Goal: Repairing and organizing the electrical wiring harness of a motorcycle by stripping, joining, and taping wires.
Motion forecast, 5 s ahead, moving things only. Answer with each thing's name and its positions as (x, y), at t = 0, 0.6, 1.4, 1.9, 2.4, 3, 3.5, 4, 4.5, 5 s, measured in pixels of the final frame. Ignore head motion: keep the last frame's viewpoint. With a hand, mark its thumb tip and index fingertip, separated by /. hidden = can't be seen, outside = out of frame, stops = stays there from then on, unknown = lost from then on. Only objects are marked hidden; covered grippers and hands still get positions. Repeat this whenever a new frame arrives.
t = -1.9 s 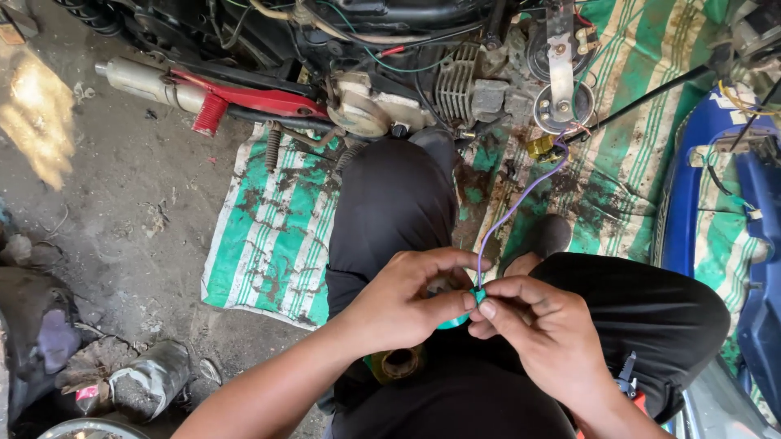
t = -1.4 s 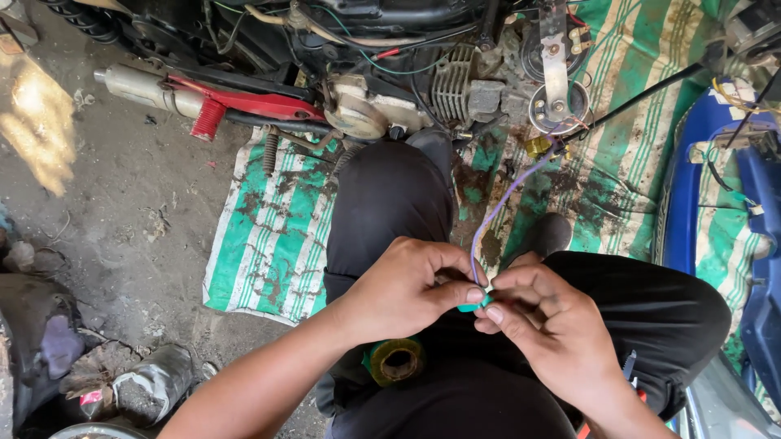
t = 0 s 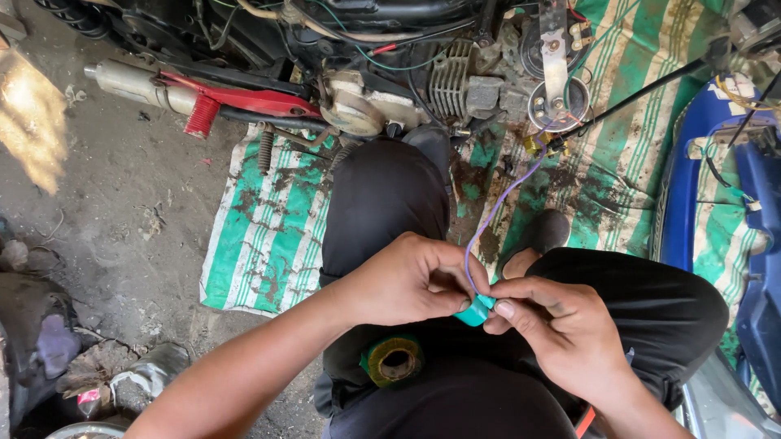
purple wire with connector: (498, 205) (489, 200) (480, 203) (496, 208) (502, 213) (500, 212) (534, 225) (549, 237) (547, 240) (544, 234)
strip of green tape: (476, 311) (481, 315) (502, 306) (503, 293) (468, 291) (464, 290) (461, 292) (465, 315) (468, 317) (448, 269)
left hand: (459, 303)/(482, 297) (476, 309)/(482, 294) (492, 304)/(483, 279) (471, 305)/(470, 280) (455, 296)/(462, 283) (452, 299)/(455, 282) (451, 295)/(459, 290) (453, 317)/(454, 309) (463, 330)/(460, 308) (460, 304)/(462, 295)
right hand: (503, 308)/(490, 297) (509, 316)/(506, 292) (511, 321)/(513, 286) (494, 302)/(489, 295) (481, 295)/(476, 290) (477, 299)/(478, 283) (471, 294)/(474, 282) (467, 306)/(469, 290) (467, 311)/(457, 300) (518, 272)/(514, 273)

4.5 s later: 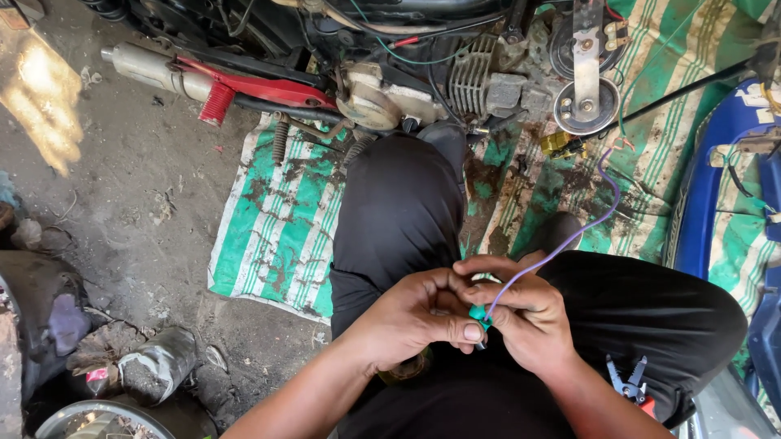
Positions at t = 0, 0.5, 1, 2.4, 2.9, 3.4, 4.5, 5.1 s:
purple wire with connector: (566, 241) (564, 236) (578, 192) (595, 219) (582, 216) (597, 223) (571, 212) (565, 208)
strip of green tape: (480, 316) (462, 266) (467, 267) (476, 305) (472, 305) (468, 282) (464, 281) (470, 278)
left hand: (473, 328)/(471, 306) (472, 303)/(475, 293) (471, 294)/(480, 275) (455, 290)/(463, 299) (454, 295)/(458, 285) (455, 287)/(454, 274) (453, 300)/(458, 305) (446, 298)/(453, 306)
right hand: (478, 310)/(469, 298) (533, 273)/(529, 274) (489, 274)/(477, 226) (503, 322)/(503, 285) (487, 317)/(482, 301) (493, 298)/(495, 267) (484, 295)/(485, 250) (483, 293)/(492, 244)

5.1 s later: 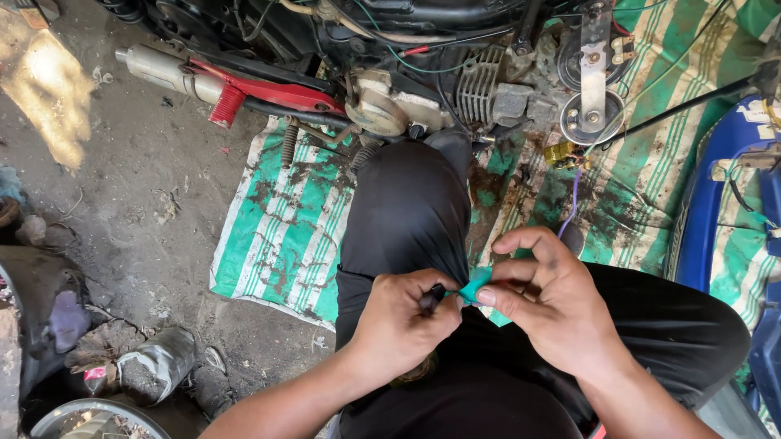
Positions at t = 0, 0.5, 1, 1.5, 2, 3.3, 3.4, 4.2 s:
purple wire with connector: (571, 217) (587, 222) (586, 223) (575, 218) (586, 219) (589, 227) (587, 228) (572, 229)
strip of green tape: (476, 284) (479, 314) (480, 315) (478, 317) (475, 332) (471, 292) (474, 296) (485, 288)
left hand: (453, 303)/(459, 311) (461, 304)/(465, 318) (459, 301)/(472, 312) (456, 300)/(459, 324) (479, 314)/(474, 321) (463, 300)/(465, 297) (465, 300)/(469, 295) (465, 292)/(478, 279)
right hand: (488, 300)/(498, 251) (486, 332)/(514, 276) (488, 323)/(499, 299) (496, 317)/(503, 283) (497, 313)/(508, 283) (491, 306)/(517, 279) (489, 306)/(493, 294) (495, 286)/(488, 302)

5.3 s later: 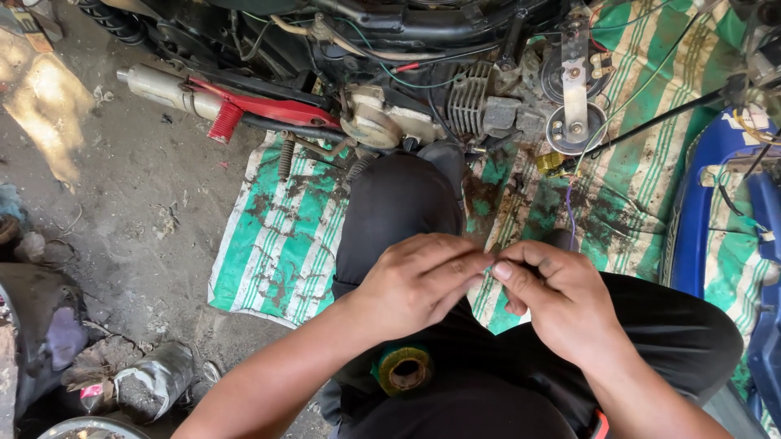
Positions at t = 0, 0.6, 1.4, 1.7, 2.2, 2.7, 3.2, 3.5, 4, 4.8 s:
purple wire with connector: (572, 226) (595, 217) (568, 224) (569, 227) (552, 234) (553, 235) (537, 241) (531, 238) (567, 203) (583, 185)
strip of green tape: hidden (483, 275) (505, 278) (505, 284) (499, 286) hidden hidden hidden hidden hidden
left hand: (480, 274)/(489, 256) (472, 283)/(480, 282) (498, 281)/(509, 293) (499, 295)/(513, 289) (495, 301)/(498, 302) (505, 255)/(505, 236) (564, 208)/(570, 199) (558, 205)/(568, 188) (564, 192)/(582, 171) (575, 174)/(592, 145)
right hand: (502, 271)/(492, 278) (510, 282)/(524, 254) (532, 292)/(516, 272) (529, 296)/(520, 272) (528, 286)/(513, 276) (523, 278)/(507, 273) (518, 282)/(506, 287) (592, 226)/(586, 206) (593, 194)/(593, 179) (592, 176)/(590, 180)

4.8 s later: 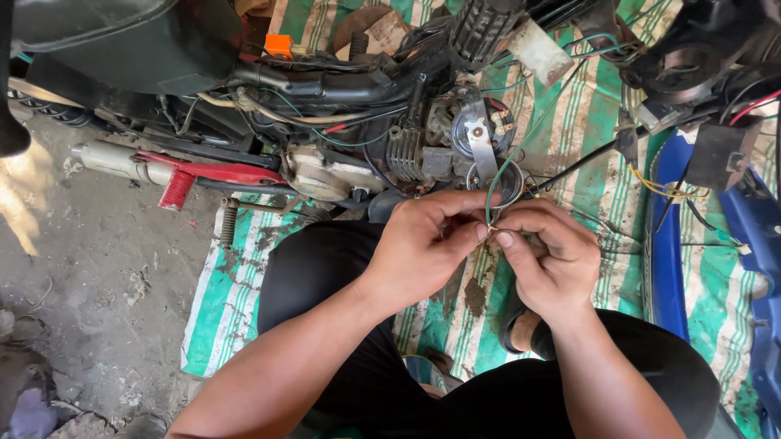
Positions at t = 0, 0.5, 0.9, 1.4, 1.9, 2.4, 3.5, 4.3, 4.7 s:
purple wire with connector: (491, 237) (488, 237) (486, 231) (464, 273) (448, 268) (450, 276) (482, 310) (400, 256) (404, 247)
strip of green tape: hidden hidden hidden hidden hidden (415, 304) hidden (408, 322) (409, 319)
thin black wire: (543, 122) (542, 123) (546, 114) (544, 152) hidden hidden hidden (552, 184) (582, 192)
left hand: (480, 228)/(494, 197) (477, 224)/(486, 201) (478, 227)/(486, 206) (461, 225)/(481, 196) (450, 209)/(469, 179) (462, 223)/(468, 180) (480, 307)/(495, 284) (411, 248)/(437, 219) (412, 253)/(435, 223)
right hand: (499, 227)/(498, 231) (492, 236)/(499, 221) (492, 229)/(489, 233) (554, 224)/(541, 203) (585, 297)/(572, 272) (424, 337)/(448, 271) (450, 377)/(431, 376) (544, 214)/(570, 182) (612, 190)/(611, 179)

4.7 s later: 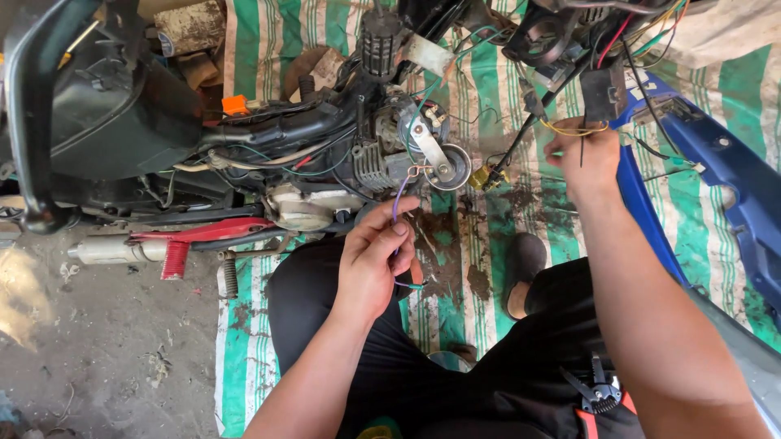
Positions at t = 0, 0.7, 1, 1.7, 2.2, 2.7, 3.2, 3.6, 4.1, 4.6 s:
purple wire with connector: (395, 227) (445, 214) (468, 219) (459, 216) (510, 228) (478, 216) (426, 200) (439, 190) (439, 182) (431, 174)
strip of green tape: (417, 287) hidden hidden hidden hidden hidden hidden (503, 245) (513, 251) (507, 243)
thin black wire: (537, 146) hidden hidden hidden hidden hidden hidden hidden hidden (443, 82)
left hand: (403, 230)/(415, 200) (445, 243)/(455, 223) (458, 249)/(463, 229) (450, 248)/(458, 234) (493, 276)/(510, 252) (473, 245)/(496, 226) (429, 201)/(444, 188) (418, 143)/(430, 129) (423, 132)/(425, 111) (418, 165)/(446, 173)
right hand: (560, 136)/(556, 128) (493, 73)/(481, 74) (452, 36)/(435, 37) (463, 83)/(448, 89) (392, 23)/(382, 34) (449, 42)/(441, 50) (573, 178)/(566, 170) (490, 240)/(485, 230) (493, 234)/(482, 227) (491, 222)/(484, 214)

